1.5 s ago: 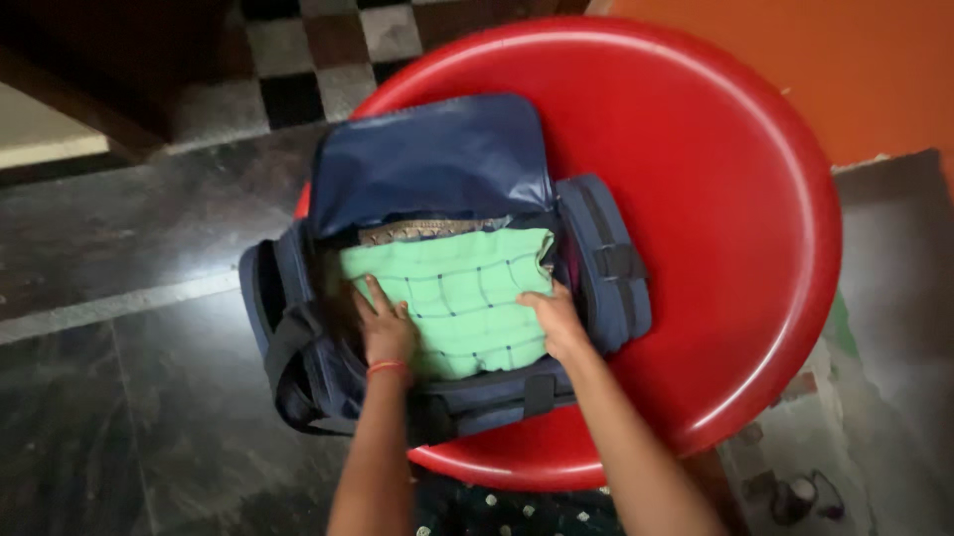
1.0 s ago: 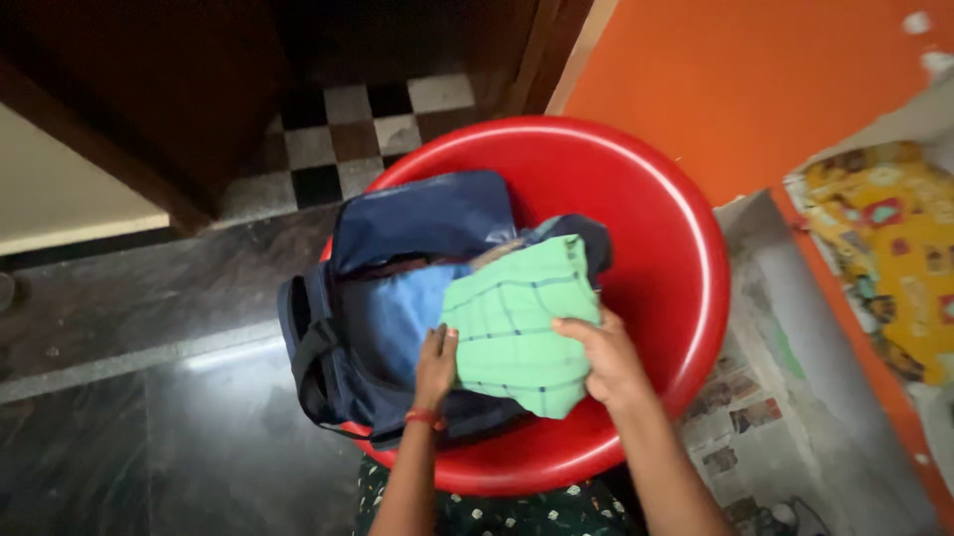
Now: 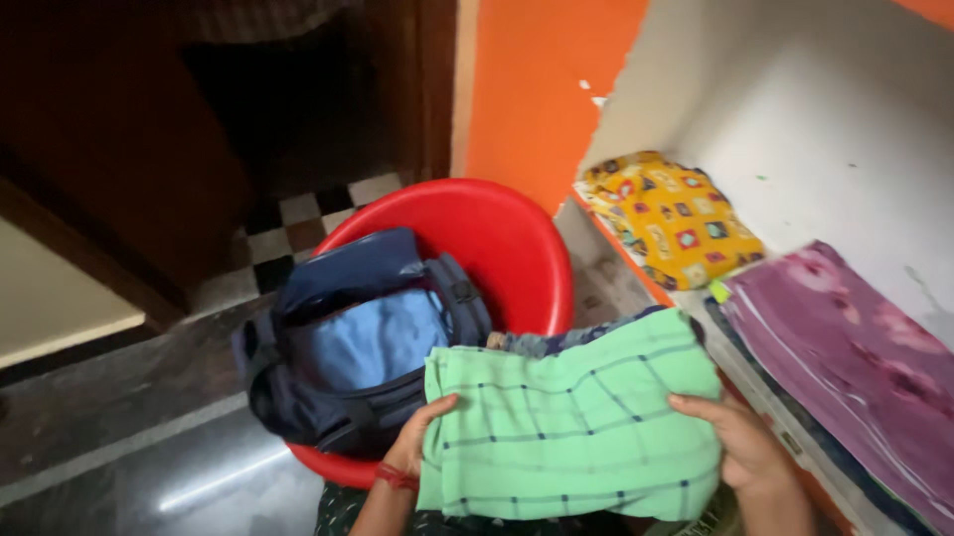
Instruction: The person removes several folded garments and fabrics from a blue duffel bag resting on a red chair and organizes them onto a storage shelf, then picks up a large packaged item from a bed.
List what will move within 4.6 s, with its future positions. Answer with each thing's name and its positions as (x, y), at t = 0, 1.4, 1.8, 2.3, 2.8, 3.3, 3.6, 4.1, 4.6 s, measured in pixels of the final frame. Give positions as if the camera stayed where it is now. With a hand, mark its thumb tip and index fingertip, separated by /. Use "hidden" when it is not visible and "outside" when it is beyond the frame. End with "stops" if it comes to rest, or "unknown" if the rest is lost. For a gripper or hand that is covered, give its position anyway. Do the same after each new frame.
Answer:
green checked folded fabric bundle: (569, 424) (924, 393) (889, 396) (895, 392) (904, 392) (896, 384) (896, 388) (894, 379) (894, 379)
left hand: (448, 393)/(472, 396) (880, 295)/(859, 275) (820, 280)/(787, 253) (868, 274)/(855, 251) (845, 275)/(864, 237) (895, 327)/(891, 301) (895, 327)/(890, 300) (775, 323)/(783, 291) (569, 370)/(561, 343)
right hand: (675, 400)/(662, 380) outside outside outside outside (950, 385)/outside (948, 387)/outside (917, 383)/outside (580, 377)/(598, 337)

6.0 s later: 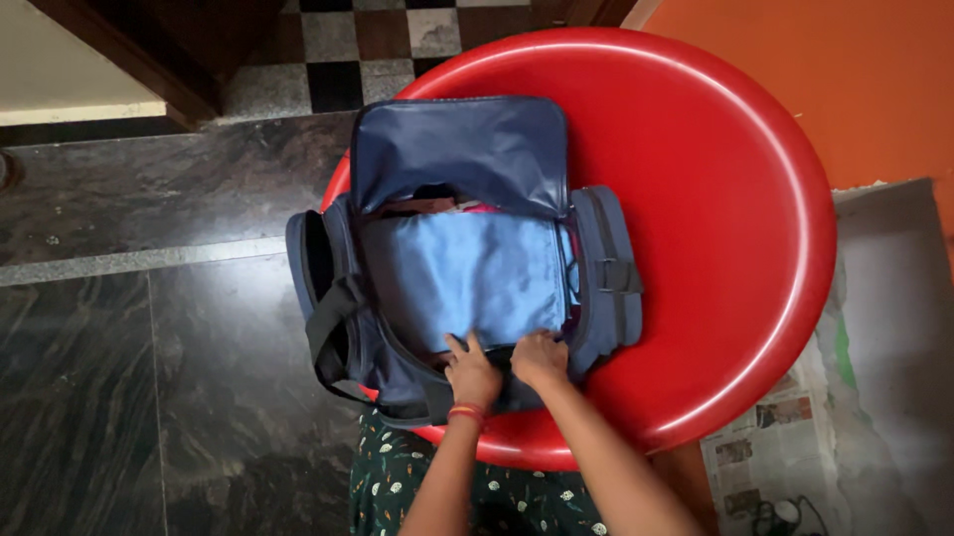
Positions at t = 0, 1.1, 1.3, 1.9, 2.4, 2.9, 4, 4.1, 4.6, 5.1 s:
blue satin folded fabric: (465, 275) (465, 275) (472, 262) (467, 264) (458, 289) (620, 479) outside hidden outside outside
left hand: (495, 364)/(468, 330) (484, 321)/(488, 296) (485, 317)/(486, 297) (485, 331)/(475, 295) (434, 338)/(419, 302) (486, 425)/(508, 385) outside outside outside outside
right hand: (515, 354)/(532, 341) (528, 343)/(536, 268) (525, 341)/(537, 270) (529, 303)/(514, 285) (544, 313)/(511, 278) (715, 468)/(694, 410) outside outside outside outside

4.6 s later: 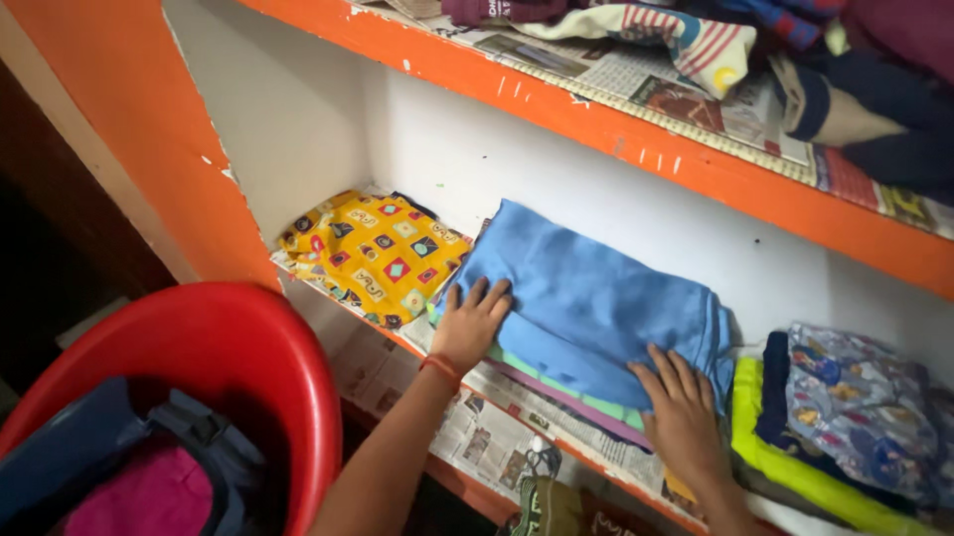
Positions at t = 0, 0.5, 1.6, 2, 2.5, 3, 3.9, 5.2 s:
green checked folded fabric bundle: (559, 387) (559, 387) (559, 387) (559, 387) (559, 387) (530, 361) (485, 358) (485, 358)
blue satin folded fabric: (596, 310) (595, 302) (578, 300) (578, 304) (582, 302) (580, 307) (587, 318) (587, 318)
left hand: (495, 317)/(510, 297) (490, 315)/(517, 281) (551, 302)/(538, 271) (538, 326)/(527, 287) (486, 335)/(485, 349) (501, 309)/(503, 316) (438, 330)/(432, 322) (327, 263)/(327, 270)
right hand: (648, 413)/(629, 363) (624, 407)/(635, 353) (597, 312)/(627, 284) (600, 313)/(630, 286) (656, 393)/(694, 385) (651, 394)/(660, 392) (623, 391)/(692, 381) (395, 261)/(386, 223)

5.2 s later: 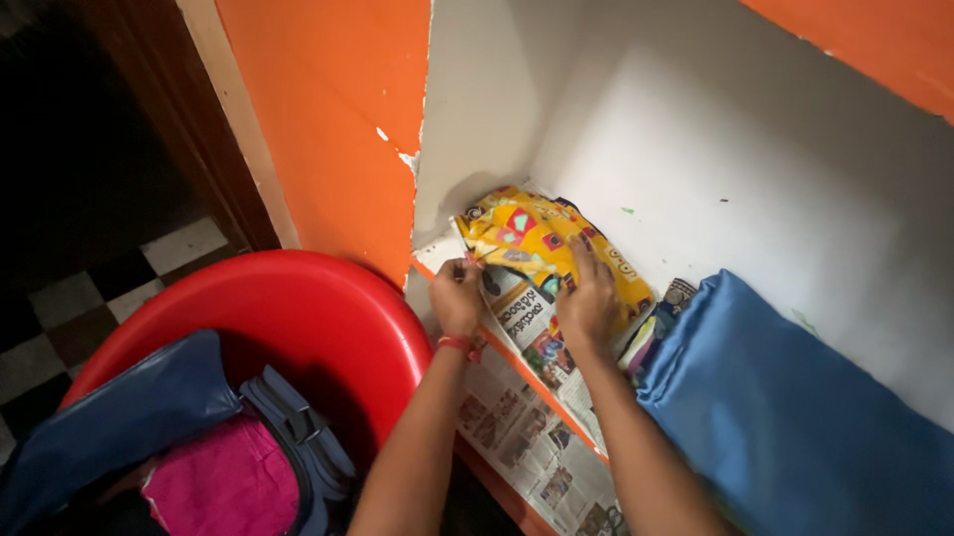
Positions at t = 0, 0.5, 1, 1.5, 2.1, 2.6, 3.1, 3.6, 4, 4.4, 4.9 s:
pink folded garment: (227, 479) (227, 479) (227, 479) (227, 479) (227, 479) (227, 479) (227, 479) (227, 479) (226, 472) (240, 466) (264, 460)
yellow printed folded garment: (549, 250) (533, 264) stops
left hand: (476, 262)/(470, 268) (422, 276)/(410, 281) (533, 296)/(518, 264) (489, 384)/(457, 345) (430, 518)/(409, 475) outside outside outside (247, 524)/(221, 528) (271, 507)/(260, 509) (277, 494)/(263, 502)
right hand: (568, 287)/(574, 239) (483, 351)/(521, 274) (495, 335)/(522, 271) (497, 345)/(530, 291) (417, 512)/(429, 472) outside outside/(270, 528) outside stops

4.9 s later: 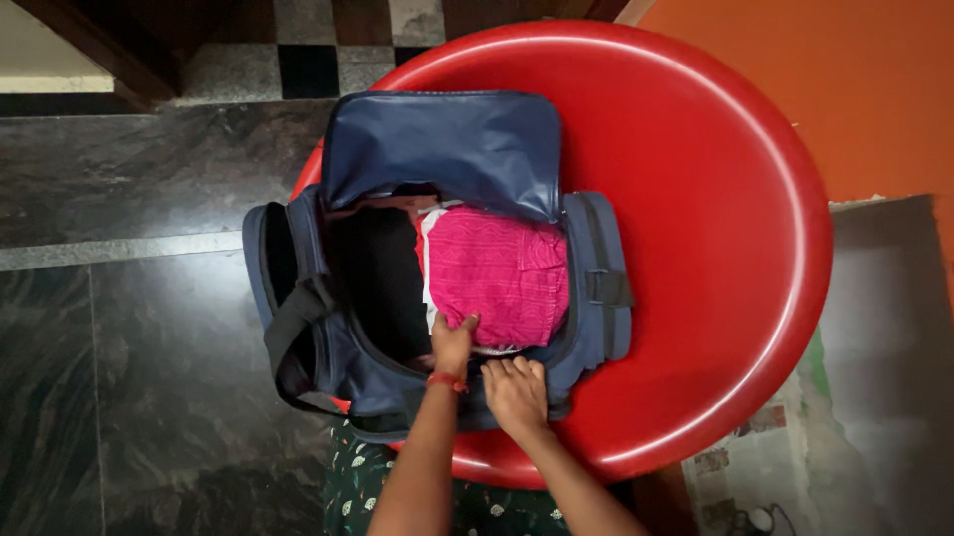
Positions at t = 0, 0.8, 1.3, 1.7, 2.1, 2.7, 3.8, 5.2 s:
pink folded garment: (496, 277) (594, 324) (670, 494) outside outside outside stops
white folded garment: (426, 268) (426, 268) (426, 268) (426, 268) (426, 268) (426, 268) (426, 268) (509, 272)
left hand: (478, 309)/(452, 303) (615, 347)/(596, 321) outside/(591, 471) outside/(665, 500) outside outside (550, 367)/(534, 336) (476, 295)/(477, 280)
right hand: (485, 369)/(491, 372) (536, 391)/(503, 372) (772, 443)/(703, 396) outside/(813, 532) outside outside (658, 370)/(685, 341) (492, 354)/(493, 348)

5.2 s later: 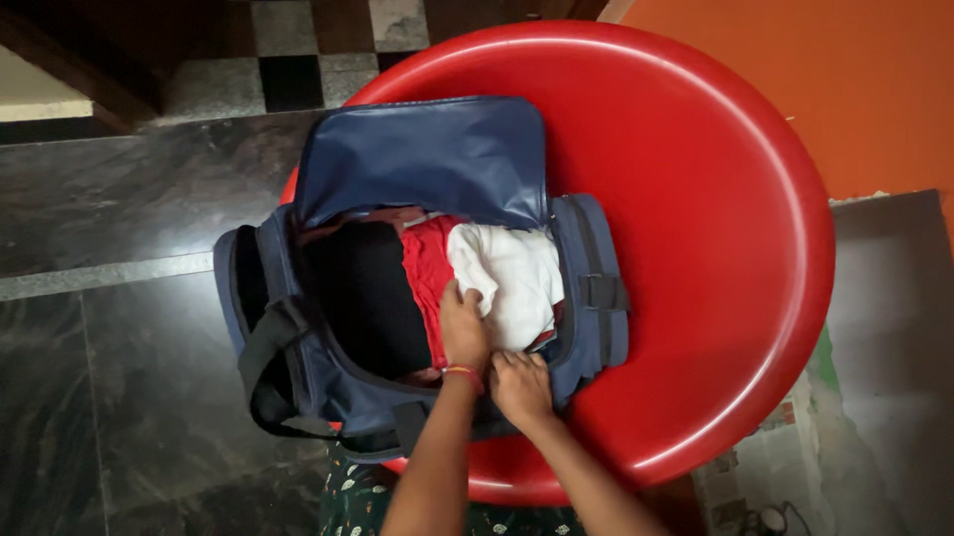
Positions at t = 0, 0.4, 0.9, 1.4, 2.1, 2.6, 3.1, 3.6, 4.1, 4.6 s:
white folded garment: (507, 283) (489, 282) (485, 348) outside outside outside outside outside hidden hidden
left hand: (474, 308)/(474, 293) (478, 304)/(459, 297) (486, 355)/(497, 346) (724, 507)/(725, 440) outside outside (879, 416)/(904, 374) (609, 478)/(584, 430) outside outside
right hand: (493, 369)/(494, 363) (491, 369)/(494, 365) (565, 389)/(552, 375) (799, 481)/(755, 432) outside outside outside (640, 465)/(654, 420) outside outside

